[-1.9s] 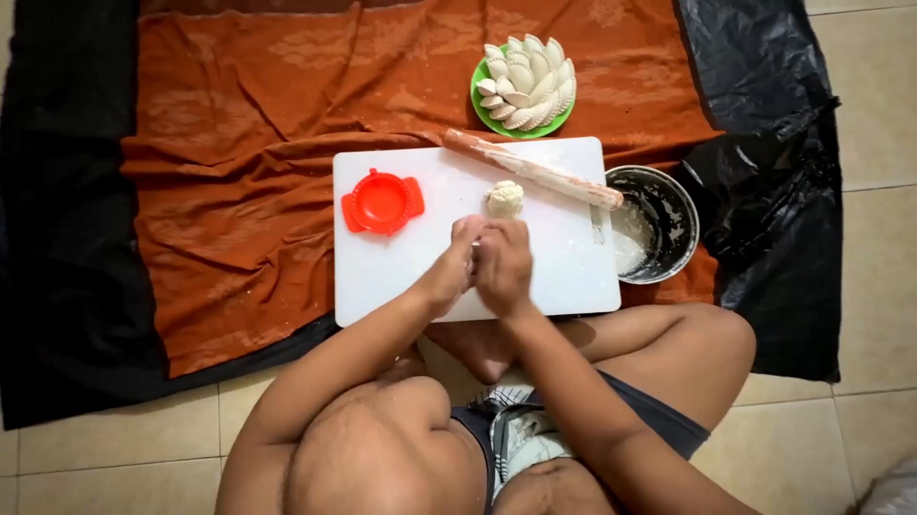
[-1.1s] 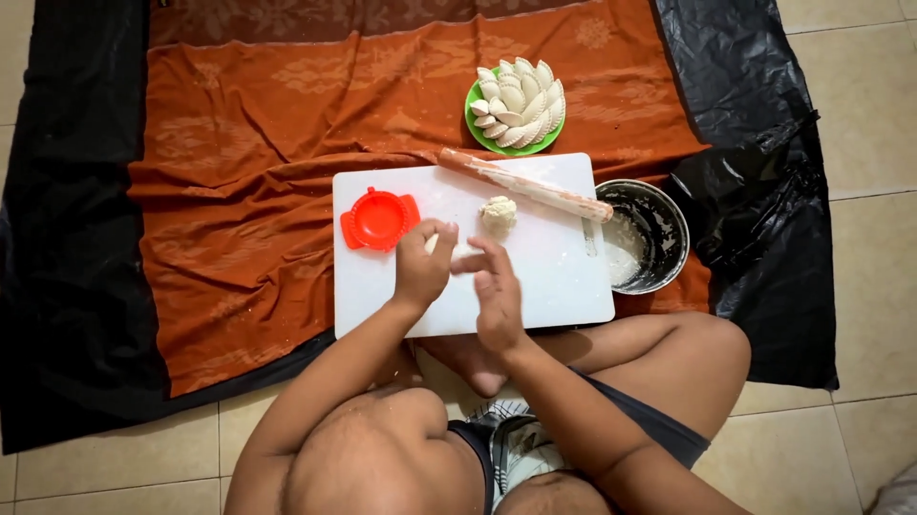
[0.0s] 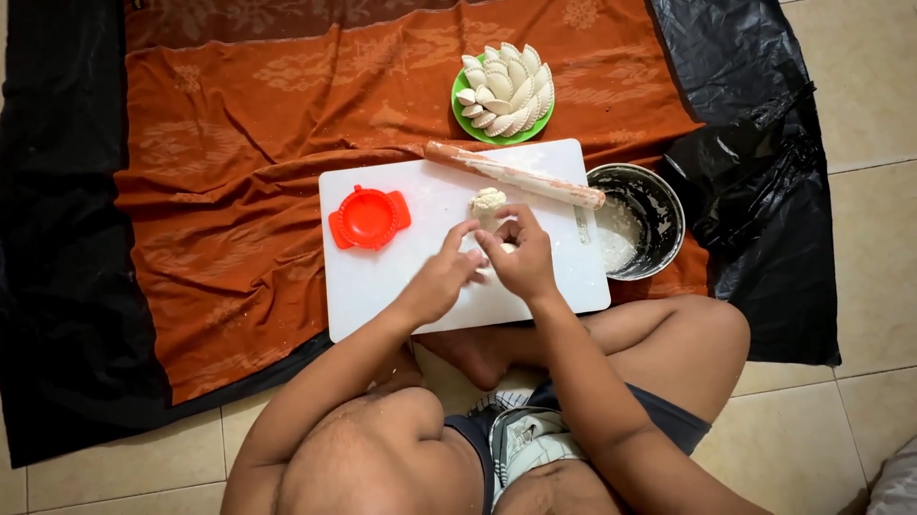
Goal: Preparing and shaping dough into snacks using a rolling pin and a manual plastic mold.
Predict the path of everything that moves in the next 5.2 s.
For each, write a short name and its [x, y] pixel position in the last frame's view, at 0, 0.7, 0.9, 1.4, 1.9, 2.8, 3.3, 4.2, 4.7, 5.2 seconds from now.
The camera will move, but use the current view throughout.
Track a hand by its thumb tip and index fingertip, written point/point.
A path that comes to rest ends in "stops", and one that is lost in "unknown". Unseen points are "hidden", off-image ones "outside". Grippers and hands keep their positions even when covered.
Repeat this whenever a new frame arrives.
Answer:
smooth white dough piece: [507, 248] [463, 257] [449, 260] [464, 249] [480, 238] [485, 238] [487, 238] [498, 244] [504, 247] [424, 253]
left hand: [478, 252]/[478, 222] [457, 228]/[455, 266] [443, 218]/[455, 272] [438, 219]/[459, 205] [474, 248]/[480, 210] [411, 210]/[446, 214] [481, 250]/[472, 210] [456, 241]/[454, 216] [478, 254]/[473, 226] [456, 235]/[442, 261]
right hand: [478, 235]/[497, 218] [508, 242]/[474, 238] [480, 271]/[456, 231] [479, 247]/[472, 251] [503, 245]/[488, 206] [475, 262]/[463, 250] [532, 227]/[512, 206] [475, 229]/[471, 243] [494, 226]/[501, 229] [468, 270]/[449, 256]

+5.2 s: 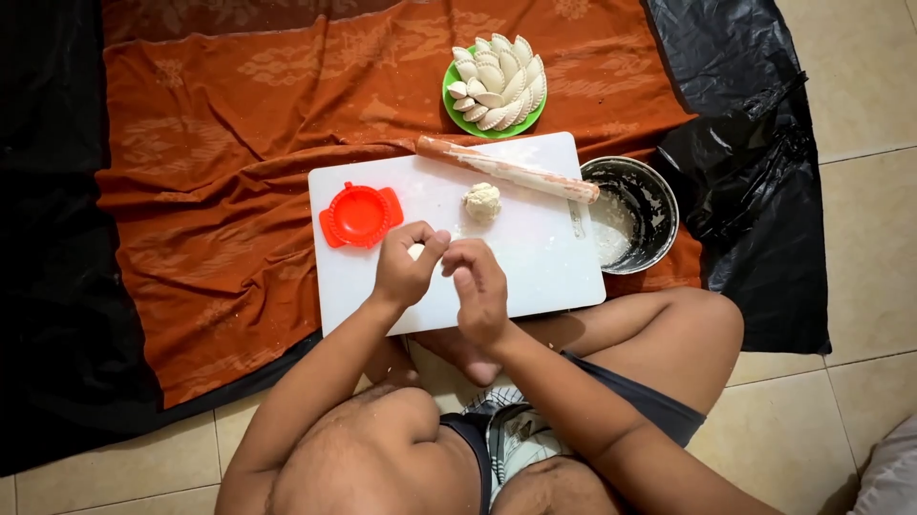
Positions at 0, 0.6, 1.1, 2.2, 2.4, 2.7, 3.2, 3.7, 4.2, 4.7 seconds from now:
smooth white dough piece: [417, 252] hidden hidden hidden [498, 256] [461, 236] [422, 253] stops
left hand: [449, 233]/[435, 259] [399, 209]/[437, 212] [464, 248]/[462, 230] [436, 227]/[455, 212] [453, 240]/[466, 236] [462, 243]/[465, 213] [451, 232]/[444, 272] [438, 234]/[456, 226] [461, 241]/[459, 228] [447, 232]/[428, 268]
right hand: [462, 268]/[443, 254] [453, 258]/[453, 253] [492, 228]/[483, 235] [454, 244]/[473, 247] [459, 251]/[497, 250] [492, 244]/[476, 206] [465, 277]/[449, 237] [474, 234]/[475, 251] [512, 211]/[507, 212] [476, 251]/[453, 244]

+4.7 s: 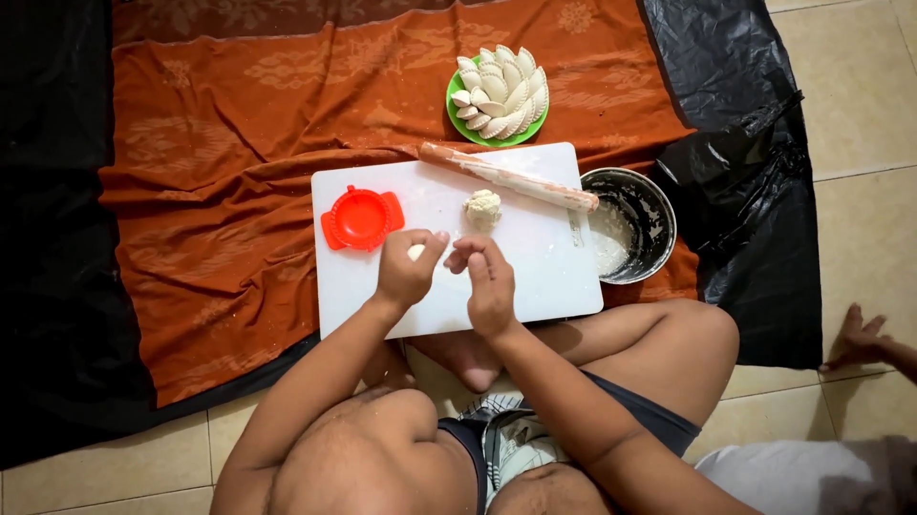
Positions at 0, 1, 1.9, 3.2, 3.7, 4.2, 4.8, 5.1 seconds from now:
smooth white dough piece: [417, 252] [482, 252] hidden hidden [503, 247] hidden hidden hidden
left hand: [448, 234]/[428, 268] [475, 248]/[469, 223] [416, 214]/[447, 224] [420, 216]/[446, 217] [436, 224]/[463, 233] [428, 214]/[444, 223] [411, 209]/[449, 229] [400, 210]/[408, 215]
right hand: [478, 252]/[454, 245] [511, 214]/[493, 212] [460, 245]/[449, 256] [446, 235]/[440, 246] [470, 235]/[496, 243] [511, 252]/[469, 204] [441, 245]/[452, 253] [429, 245]/[449, 250]

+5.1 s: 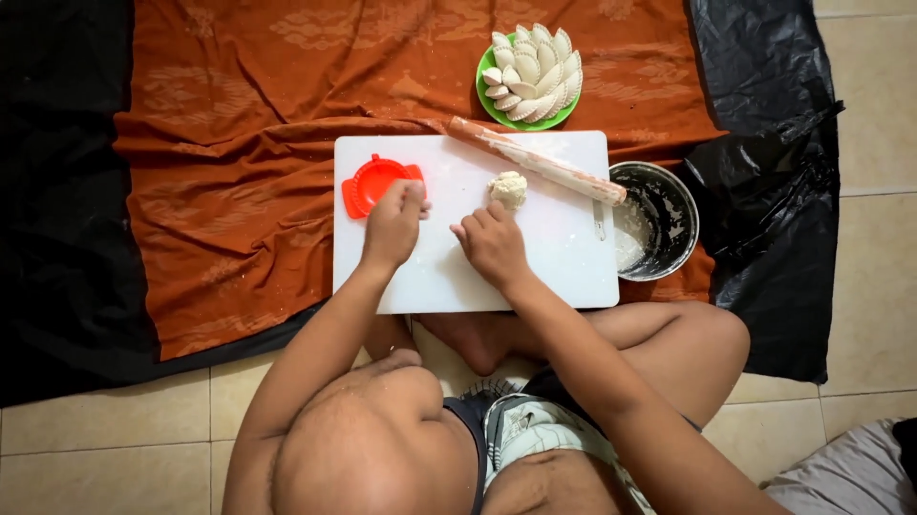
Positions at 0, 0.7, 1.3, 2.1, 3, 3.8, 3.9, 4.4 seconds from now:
floured wooden rolling pin: [537, 160] [535, 163] [491, 235] [484, 252] [485, 234] [489, 211] [489, 211] [478, 257]
red plastic dumpling mold: [383, 189] [375, 166] [379, 157] stops
left hand: [423, 186]/[429, 192] [394, 199]/[388, 183] [474, 216]/[458, 174] [461, 239]/[444, 196] [463, 214]/[444, 175] [460, 157]/[444, 117] [460, 168]/[443, 123] [464, 280]/[466, 242]
right hand: [449, 225]/[468, 232] [550, 192]/[564, 162] [520, 244]/[511, 227] [503, 259]/[515, 217] [519, 202]/[539, 176] [534, 182]/[540, 132] [527, 182]/[539, 135] [518, 277]/[519, 243]

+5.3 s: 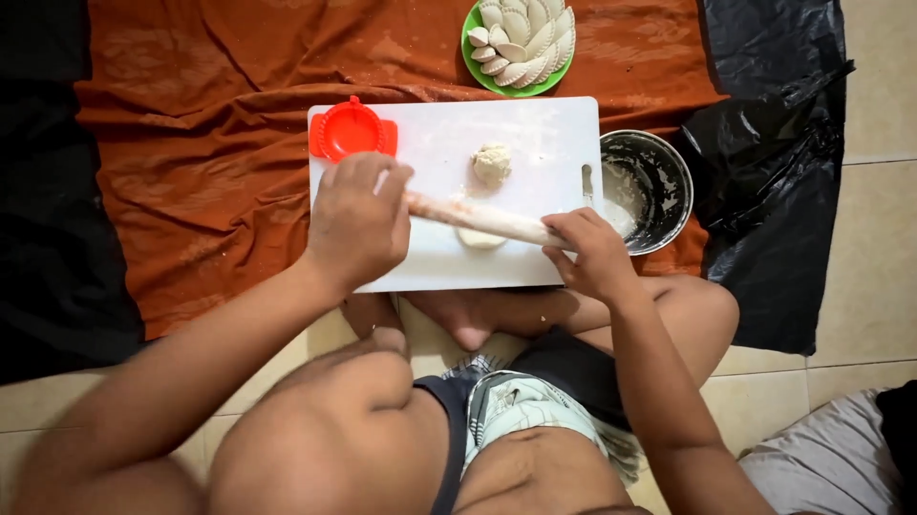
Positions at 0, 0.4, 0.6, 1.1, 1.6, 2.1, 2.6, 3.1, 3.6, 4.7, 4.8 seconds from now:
floured wooden rolling pin: [483, 219] [488, 221] [484, 214] [489, 210] [492, 203] [483, 202] [486, 205] [481, 212] [485, 220] [490, 233] [499, 231]
left hand: [406, 195]/[411, 168] [473, 200]/[450, 164] [445, 157]/[414, 132] [458, 154]/[422, 121] [463, 143]/[426, 109] [460, 163]/[423, 125] [465, 183]/[429, 143] [464, 197]/[426, 159] [469, 205]/[437, 165] [479, 245]/[454, 201] [478, 210]/[463, 177]
right hand: [546, 248]/[542, 223] [513, 207]/[522, 173] [517, 166]/[528, 137] [520, 160]/[539, 128] [518, 154]/[541, 119] [502, 177]/[523, 137] [504, 193]/[525, 147] [502, 207]/[520, 160] [507, 219]/[525, 174] [525, 244]/[524, 219] [532, 242]/[529, 221]

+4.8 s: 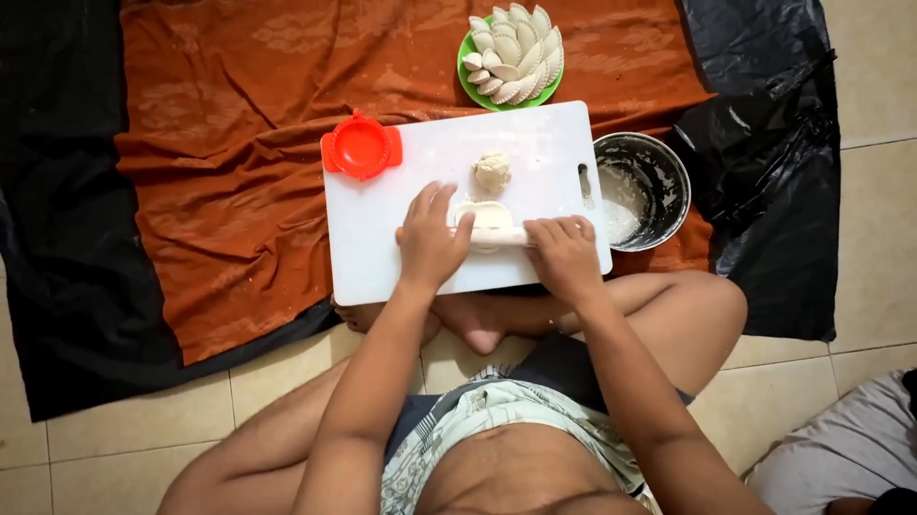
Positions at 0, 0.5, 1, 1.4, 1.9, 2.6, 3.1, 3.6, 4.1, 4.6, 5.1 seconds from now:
smooth white dough piece: [483, 220] [483, 220] [486, 222] [470, 219] [468, 204] stops
rough dough lump: [491, 172] [513, 137] stops
floured wooden rolling pin: [494, 236] [548, 264] [594, 265] [589, 241] [484, 202] [474, 181] [483, 191] [483, 198] [485, 217] [485, 202] [516, 180]
left hand: [471, 217]/[455, 187] [513, 145]/[506, 122] [493, 246]/[486, 223] [457, 205]/[450, 183] [458, 176]/[428, 138] [447, 135]/[412, 95] [459, 162]/[417, 125] [459, 182]/[413, 143] [459, 236]/[416, 191] [459, 206]/[417, 163] [470, 219]/[431, 179]
right hand: [528, 244]/[523, 224] [580, 282]/[584, 254] [638, 288]/[639, 257] [634, 275]/[636, 242] [499, 185]/[515, 158] [505, 136]/[533, 96] [511, 168]/[544, 124] [507, 199]/[537, 147] [497, 237]/[531, 186] [513, 200]/[538, 155] [555, 222]/[559, 197]

